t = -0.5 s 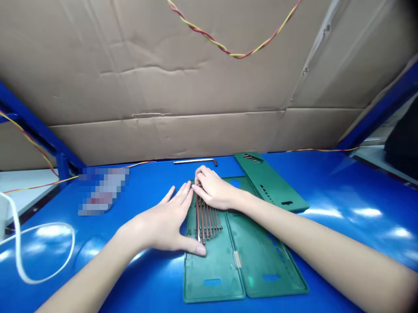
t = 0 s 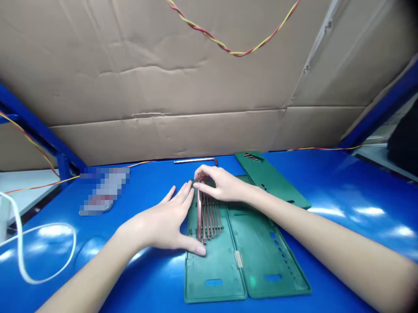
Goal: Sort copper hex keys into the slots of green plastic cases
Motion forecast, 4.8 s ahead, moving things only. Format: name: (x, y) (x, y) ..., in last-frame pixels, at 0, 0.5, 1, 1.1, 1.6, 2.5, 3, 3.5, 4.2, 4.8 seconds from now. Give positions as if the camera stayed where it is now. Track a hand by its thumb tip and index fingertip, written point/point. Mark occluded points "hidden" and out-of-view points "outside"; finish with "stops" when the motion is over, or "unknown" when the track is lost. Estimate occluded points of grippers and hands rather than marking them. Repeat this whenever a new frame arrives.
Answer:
long copper hex key: (199, 210) (213, 185) (202, 168) (197, 168) (193, 164) stops
medium copper hex key: (203, 214) (203, 214) (203, 214) (203, 214) (203, 214) (203, 214) (202, 213) (205, 211) (206, 162) (194, 165)
left hand: (206, 256)/(196, 186) (206, 247)/(196, 187) (206, 250)/(196, 187) (206, 250)/(195, 188) (207, 250)/(196, 189) (209, 251)/(196, 188) (210, 246)/(196, 188) (210, 248)/(197, 187) (208, 249)/(195, 188) (207, 250)/(194, 189)
right hand: (195, 185)/(196, 183) (230, 170)/(225, 169) (214, 165)/(214, 165) (210, 165)/(210, 167) (204, 164)/(201, 158) (199, 180)/(197, 181) (197, 190)/(198, 190) (196, 183)/(201, 187) (222, 156)/(221, 156) (205, 161)/(204, 162)

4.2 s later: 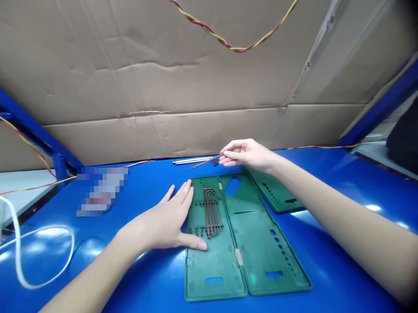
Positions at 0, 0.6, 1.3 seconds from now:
medium copper hex key: (206, 161) (194, 163) (193, 163)
right hand: (222, 155)/(221, 155) (205, 160)/(204, 161) (205, 161)/(202, 158)

